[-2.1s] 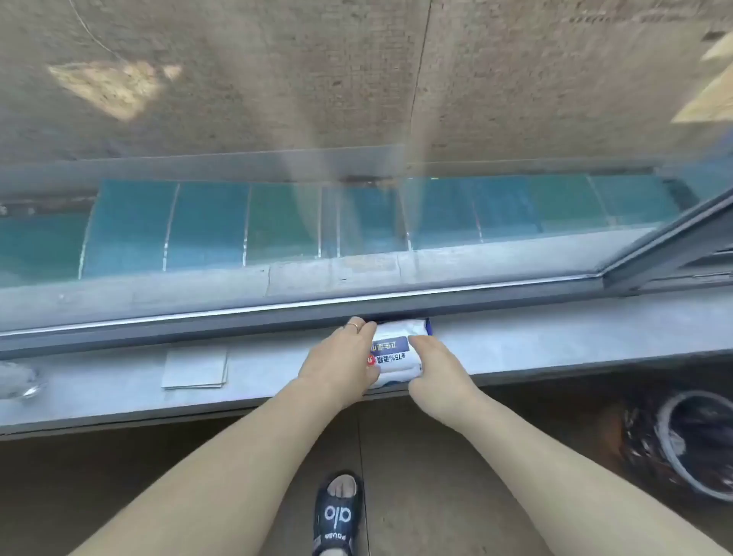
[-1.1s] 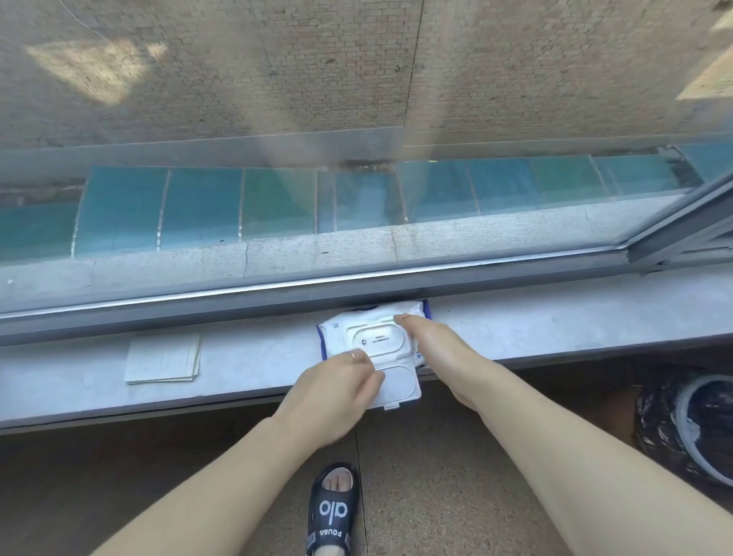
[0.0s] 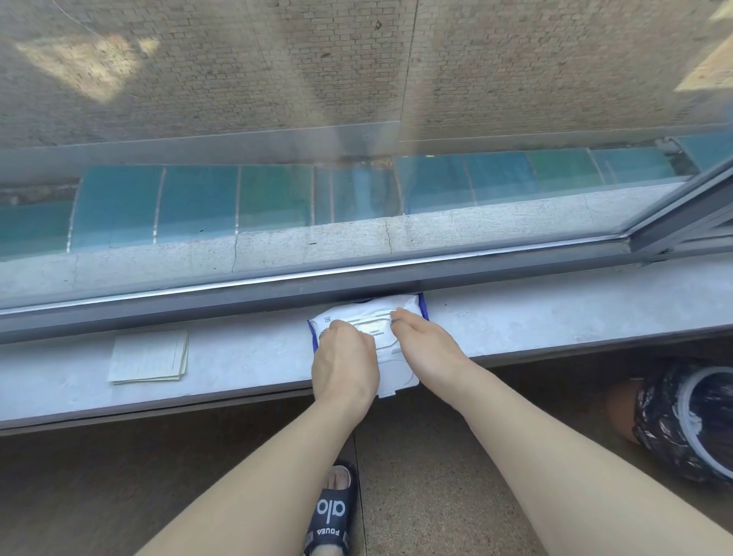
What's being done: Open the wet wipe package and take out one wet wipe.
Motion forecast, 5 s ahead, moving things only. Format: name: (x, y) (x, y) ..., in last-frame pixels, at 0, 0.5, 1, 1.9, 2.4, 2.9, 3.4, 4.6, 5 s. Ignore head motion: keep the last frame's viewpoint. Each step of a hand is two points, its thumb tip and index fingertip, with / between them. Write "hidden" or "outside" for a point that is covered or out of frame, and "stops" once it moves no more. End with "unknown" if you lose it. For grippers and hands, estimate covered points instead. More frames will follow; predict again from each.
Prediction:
left hand: (346, 337)/(351, 351) (358, 331)/(349, 355) (346, 335)/(354, 347) (391, 322)/(384, 339) (369, 311)/(381, 321) (361, 326)/(368, 326) (351, 322)/(367, 318) (363, 325)/(363, 325) (358, 333)/(356, 334)
right hand: (399, 317)/(389, 306) (400, 317)/(389, 305) (401, 317)/(391, 304) (404, 303)/(388, 309) (374, 338)/(386, 325) (396, 328)/(399, 339) (397, 328)/(401, 342) (396, 328)/(394, 332) (401, 324)/(400, 340)

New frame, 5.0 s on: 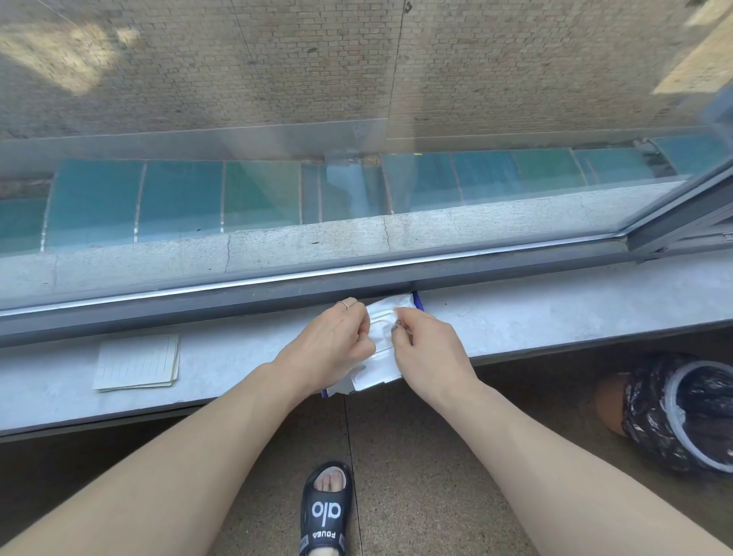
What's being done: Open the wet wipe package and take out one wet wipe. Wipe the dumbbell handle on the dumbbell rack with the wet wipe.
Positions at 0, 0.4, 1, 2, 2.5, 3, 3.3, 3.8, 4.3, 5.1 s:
white and blue wet wipe package: (371, 338) (371, 338) (371, 340) (368, 343) (364, 346) (368, 339) (365, 340) (373, 330) (400, 341) hidden
white wet wipe: (376, 330) (378, 328) (357, 308) (283, 325) (297, 420) (317, 422) (328, 423) (335, 394) (490, 410) outside
left hand: (359, 334)/(357, 335) (369, 320)/(364, 330) (344, 293)/(347, 298) (243, 326)/(255, 341) (293, 361)/(277, 384) (343, 368)/(363, 330) (327, 375)/(315, 361) (337, 347)/(338, 316) (522, 372)/(497, 367) unknown
right hand: (404, 325)/(403, 341) (401, 324)/(405, 343) (405, 323)/(399, 339) (350, 363)/(353, 352) (413, 336)/(406, 349) (388, 372)/(359, 336) (395, 360)/(380, 322) (405, 375)/(389, 315) (546, 413)/(506, 365) unknown

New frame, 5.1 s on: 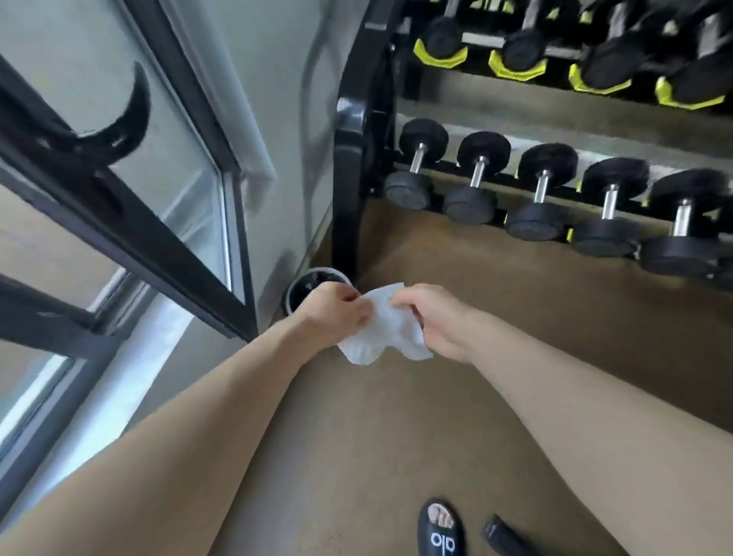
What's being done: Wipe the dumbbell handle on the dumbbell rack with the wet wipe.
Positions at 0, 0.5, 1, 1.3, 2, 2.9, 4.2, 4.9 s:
white wet wipe: (384, 326) (475, 164) (474, 57) (476, 17) (453, 8) (448, 9) outside (457, 3)
left hand: (366, 299)/(365, 318) (458, 139)/(464, 145) (470, 27)/(475, 33) outside/(449, 4) outside outside outside outside/(447, 11)
right hand: (390, 304)/(388, 307) (484, 152)/(477, 155) (486, 48)/(484, 52) outside/(490, 3) outside/(475, 3) (441, 6)/(450, 8) outside outside

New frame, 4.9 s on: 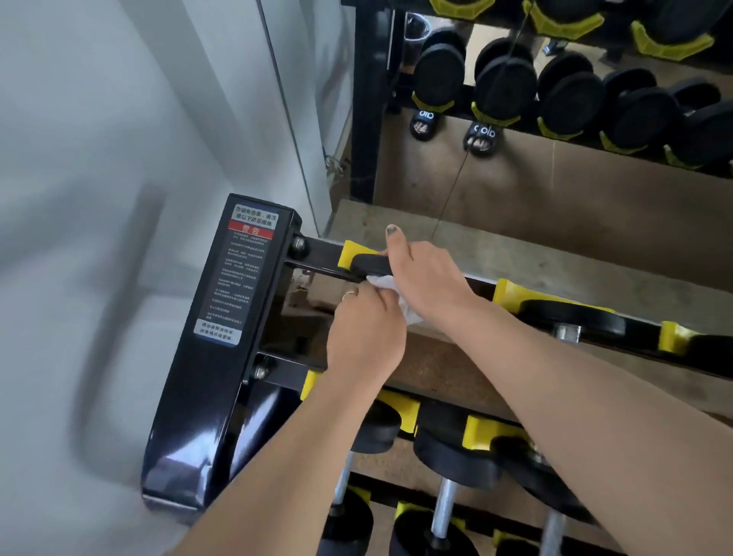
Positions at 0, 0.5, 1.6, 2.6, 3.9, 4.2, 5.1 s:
white wet wipe: (396, 296) (391, 289) (382, 300) (375, 367) (349, 374) (350, 378) (390, 374)
left hand: (379, 288)/(375, 299) (403, 294)/(381, 286) (379, 287)/(407, 314) (378, 363)/(363, 369) (347, 377)/(350, 365) (347, 381)/(339, 392) (374, 361)/(373, 370)
right hand: (396, 233)/(402, 271) (396, 233)/(384, 260) (406, 235)/(389, 257) (411, 241)/(395, 253) (413, 237)/(401, 265) (411, 239)/(399, 256) (406, 238)/(397, 260)

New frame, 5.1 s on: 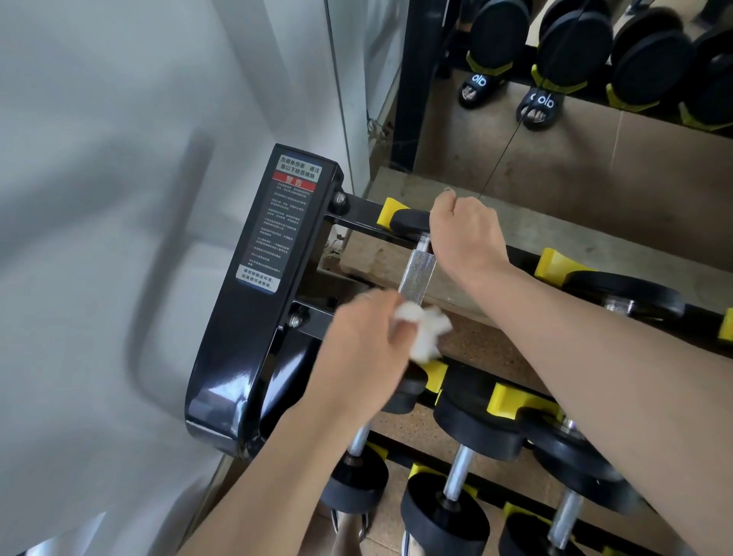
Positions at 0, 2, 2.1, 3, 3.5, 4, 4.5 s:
white wet wipe: (421, 330) hidden (403, 287) (418, 276) (405, 303) (452, 277) (412, 346)
right hand: (450, 197)/(438, 220) (451, 195)/(439, 217) (451, 195)/(438, 215) (449, 205)/(442, 213) (462, 231)/(463, 212) (466, 277)/(462, 258) (416, 353)/(411, 369)

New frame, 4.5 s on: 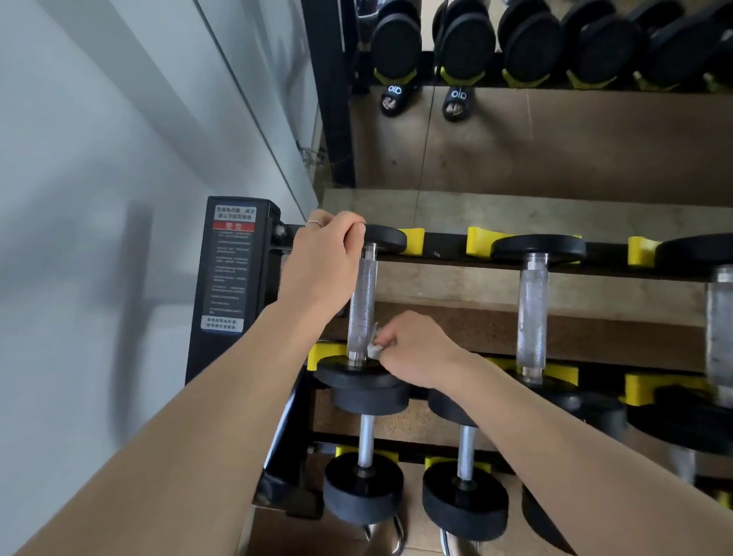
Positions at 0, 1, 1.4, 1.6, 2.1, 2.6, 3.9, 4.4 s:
white wet wipe: (376, 344) (557, 277) (531, 276) (574, 283) (535, 270) (561, 280) (548, 311) (552, 349)
left hand: (356, 220)/(364, 221) (525, 233)/(525, 245) (521, 226)/(497, 250) (521, 227)/(506, 243) (498, 229)/(494, 248) (520, 219)/(493, 241) stops
right hand: (381, 349)/(380, 365) (572, 272)/(568, 260) (537, 298)/(528, 268) (589, 289)/(582, 274) (548, 289)/(536, 264) (561, 280)/(557, 265) (544, 317)/(542, 310) (550, 356)/(548, 346)

